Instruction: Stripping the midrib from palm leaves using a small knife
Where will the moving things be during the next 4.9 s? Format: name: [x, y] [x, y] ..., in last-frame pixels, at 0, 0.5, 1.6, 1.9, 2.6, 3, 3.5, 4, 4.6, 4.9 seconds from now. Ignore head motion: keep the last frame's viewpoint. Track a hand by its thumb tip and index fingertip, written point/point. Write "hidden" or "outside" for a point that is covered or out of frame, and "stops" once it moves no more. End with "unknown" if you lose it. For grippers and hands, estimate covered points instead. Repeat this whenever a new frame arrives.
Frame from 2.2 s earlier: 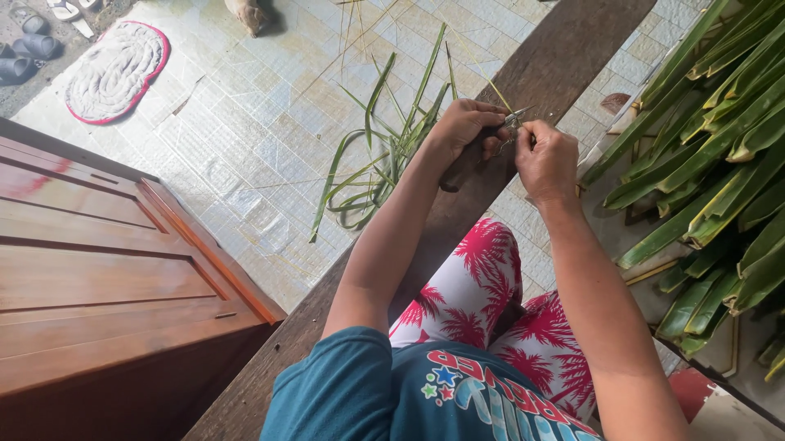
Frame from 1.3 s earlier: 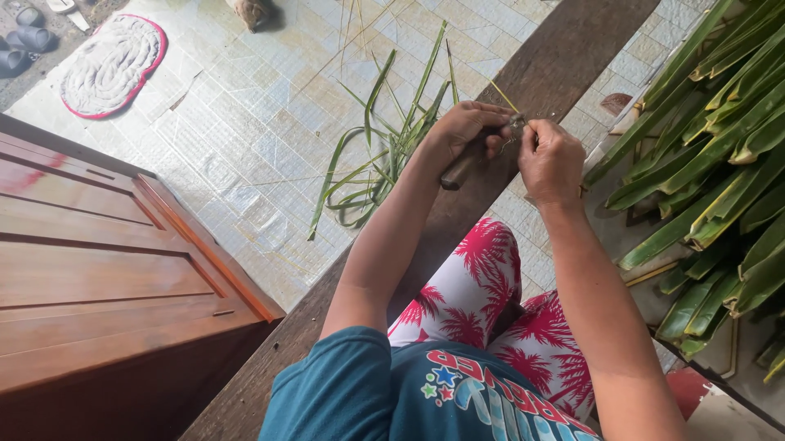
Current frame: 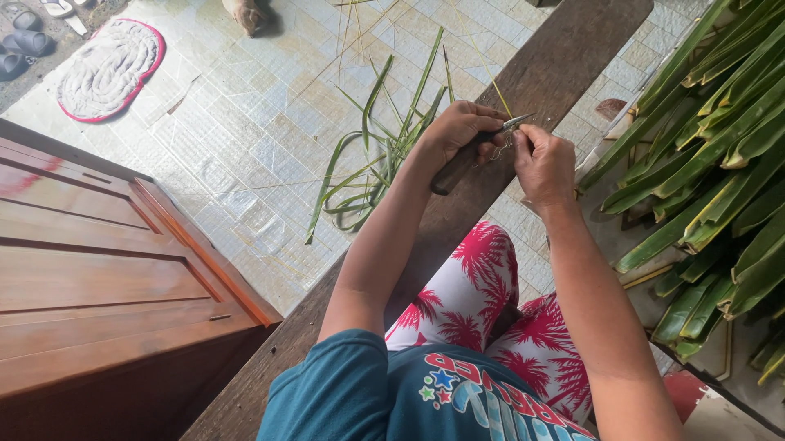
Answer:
small knife with dark wooden handle: [469, 156] [460, 153] [462, 154] [449, 145] [446, 146] [471, 156] [463, 150] [462, 151] [474, 158] [450, 146]
left hand: [501, 123]/[508, 120] [493, 117]/[497, 116] [496, 119]/[502, 115] [481, 108]/[484, 103] [476, 109]/[483, 103] [505, 127]/[514, 121] [495, 117]/[503, 111] [496, 120]/[502, 119] [508, 129]/[514, 126] [483, 107]/[488, 104]

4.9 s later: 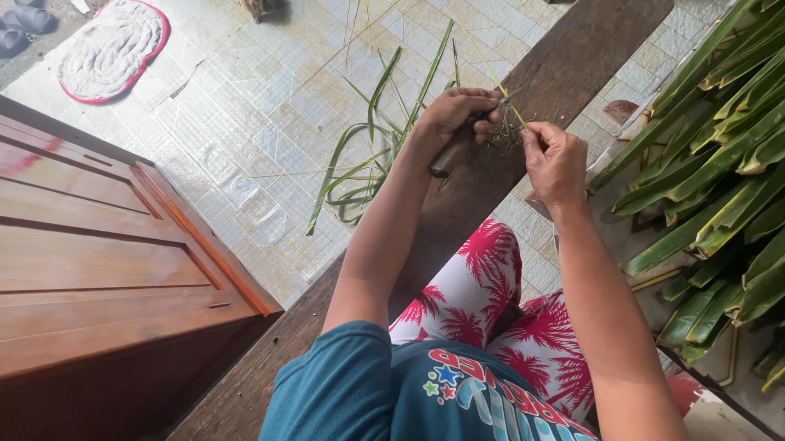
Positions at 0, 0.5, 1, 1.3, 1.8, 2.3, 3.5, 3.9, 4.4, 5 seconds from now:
small knife with dark wooden handle: [461, 140] [478, 149] [467, 136] [485, 150] [458, 124] [481, 149] [464, 134] [482, 150] [450, 121] [468, 134]
thin yellow-green palm midrib: [502, 89] [507, 87] [518, 85] [513, 76] [501, 88] [511, 84] [511, 94] [517, 74] [498, 95] [515, 94]
left hand: [497, 100]/[502, 97] [515, 114]/[519, 113] [498, 95]/[511, 90] [522, 118]/[529, 113] [478, 86]/[483, 83] [518, 116]/[522, 114] [494, 93]/[502, 89] [521, 119]/[528, 115] [466, 77]/[475, 72] [498, 93]/[507, 87]
right hand: [525, 130]/[522, 128] [531, 130]/[527, 128] [532, 124]/[527, 129] [535, 124]/[527, 128] [528, 128]/[522, 132] [534, 127]/[533, 125] [527, 129]/[519, 139] [538, 124]/[533, 133] [524, 139]/[515, 144] [532, 126]/[525, 139]

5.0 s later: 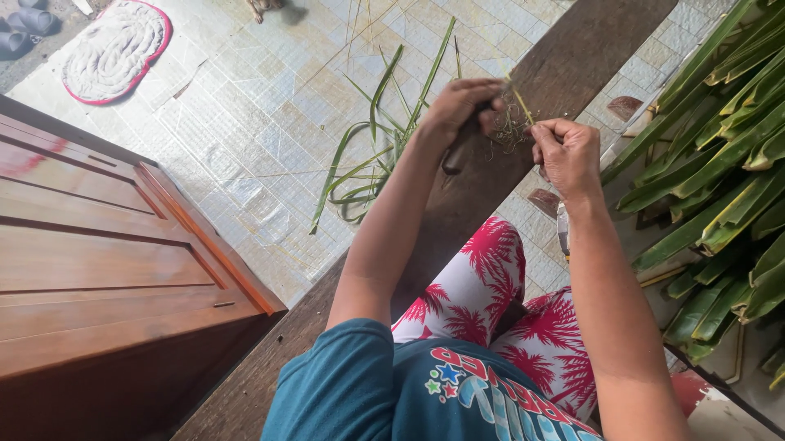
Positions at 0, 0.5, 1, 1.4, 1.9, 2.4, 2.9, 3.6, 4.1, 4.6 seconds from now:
small knife with dark wooden handle: [469, 132] [472, 136] [489, 151] [470, 148] [470, 149] [470, 138] [463, 155] [459, 102] [451, 120] [472, 132]
thin yellow-green palm midrib: [515, 92] [628, 63] [670, 140] [656, 109] [655, 184] [652, 199] [665, 216] [668, 219] [625, 213] [618, 217]
left hand: [498, 91]/[507, 85] [502, 100]/[499, 101] [538, 106]/[540, 114] [504, 90]/[507, 94] [513, 102]/[506, 107] [497, 80]/[501, 92] [498, 136]/[505, 136] [485, 58]/[489, 58] [466, 96]/[471, 81] [496, 99]/[506, 89]
right hand: [533, 124]/[525, 138] [587, 104]/[580, 100] [551, 111]/[557, 107] [507, 144]/[510, 156] [558, 115]/[550, 98] [543, 131]/[548, 123] [574, 128]/[573, 118] [567, 128]/[564, 115] [523, 94]/[521, 89] [520, 102]/[521, 98]

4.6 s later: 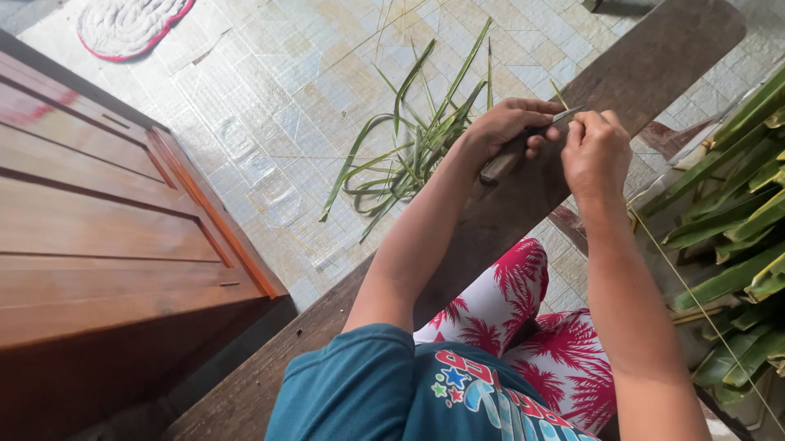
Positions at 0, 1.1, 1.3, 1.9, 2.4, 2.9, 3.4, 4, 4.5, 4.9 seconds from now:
small knife with dark wooden handle: [519, 147] [514, 155] [516, 155] [476, 126] [527, 157] [523, 156] [482, 130] [507, 150] [494, 135] [486, 125]
thin yellow-green palm midrib: [662, 255] [675, 275] [676, 277] [673, 267] [678, 278] [672, 275] [670, 278] [676, 283] [675, 275] [672, 269]
left hand: [551, 118]/[561, 108] [553, 123]/[551, 101] [557, 125]/[563, 117] [506, 89]/[514, 82] [566, 124]/[570, 86] [564, 124]/[567, 115] [516, 88]/[519, 79] [550, 111]/[553, 103] [533, 98]/[536, 94] [518, 90]/[520, 85]
right hand: [576, 124]/[578, 120] [579, 136]/[582, 135] [576, 135]/[581, 133] [563, 144]/[563, 148] [587, 132]/[585, 135] [580, 133]/[585, 133] [567, 140]/[570, 142] [574, 137]/[577, 137] [566, 136]/[568, 140] [555, 140]/[557, 145]

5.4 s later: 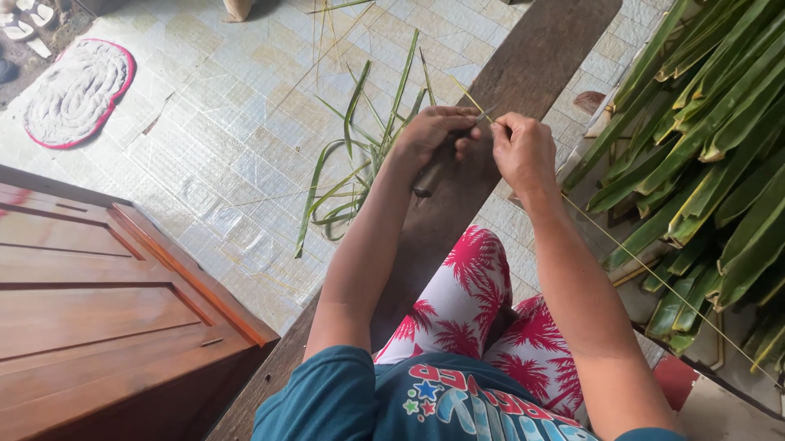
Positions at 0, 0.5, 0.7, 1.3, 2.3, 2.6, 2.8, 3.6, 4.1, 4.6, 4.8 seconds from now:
small knife with dark wooden handle: [442, 159] [402, 136] [407, 142] [436, 153] [438, 148] [400, 132] [434, 152] [418, 138] [441, 158] [403, 132] [427, 155]
thin yellow-green palm midrib: [619, 245] [616, 241] [617, 240] [617, 237] [590, 210] [588, 208] [586, 206] [582, 208] [599, 232] [599, 231] [605, 238]
left hand: [477, 119]/[482, 112] [419, 94]/[424, 89] [428, 96]/[431, 90] [467, 114]/[471, 109] [463, 116]/[467, 111] [411, 95]/[418, 89] [462, 113]/[469, 107] [432, 102]/[438, 95] [475, 125]/[486, 115] [416, 88]/[419, 79] [458, 111]/[461, 101]
right hand: [496, 125]/[494, 132] [483, 139]/[479, 146] [491, 131]/[489, 137] [491, 130]/[491, 135] [493, 131]/[495, 135] [494, 136]/[496, 141] [500, 129]/[501, 135] [488, 135]/[490, 141] [502, 126]/[502, 134] [491, 138]/[487, 144] [500, 130]/[502, 135]

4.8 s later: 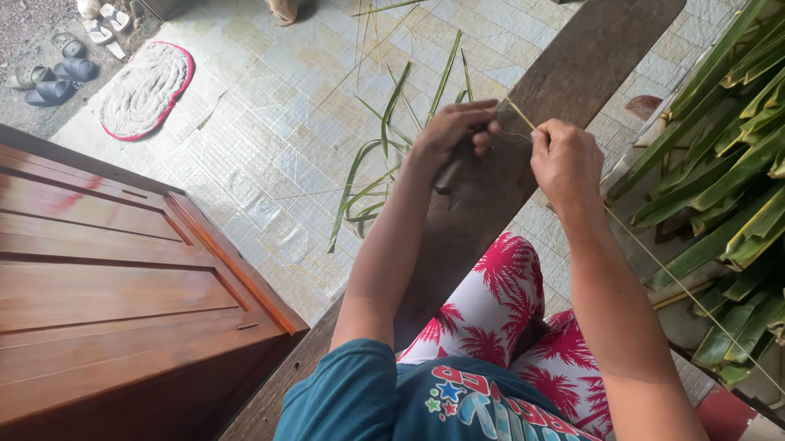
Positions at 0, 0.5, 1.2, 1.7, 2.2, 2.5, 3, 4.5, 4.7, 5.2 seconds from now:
small knife with dark wooden handle: [460, 157] [443, 142] [455, 148] [489, 168] [448, 135] [464, 143] [485, 121] [327, 207] [333, 226] [282, 272]
thin yellow-green palm midrib: [646, 250] [645, 241] [646, 237] [652, 245] [648, 230] [655, 234] [656, 217] hidden hidden hidden
left hand: [494, 113]/[498, 103] [459, 99]/[465, 93] [475, 106]/[479, 99] [525, 125]/[529, 119] [461, 91]/[464, 87] [498, 122]/[498, 115] [502, 132]/[499, 126] [332, 165]/[338, 173] [342, 200]/[343, 200] [275, 260]/[283, 259]
right hand: [538, 133]/[539, 138] [526, 143]/[528, 149] [528, 141]/[531, 145] [537, 133]/[541, 134] [529, 139]/[531, 141] [524, 141]/[524, 136] [541, 147]/[546, 149] [749, 259]/[731, 264] [598, 245]/[595, 241] [587, 214]/[580, 209]

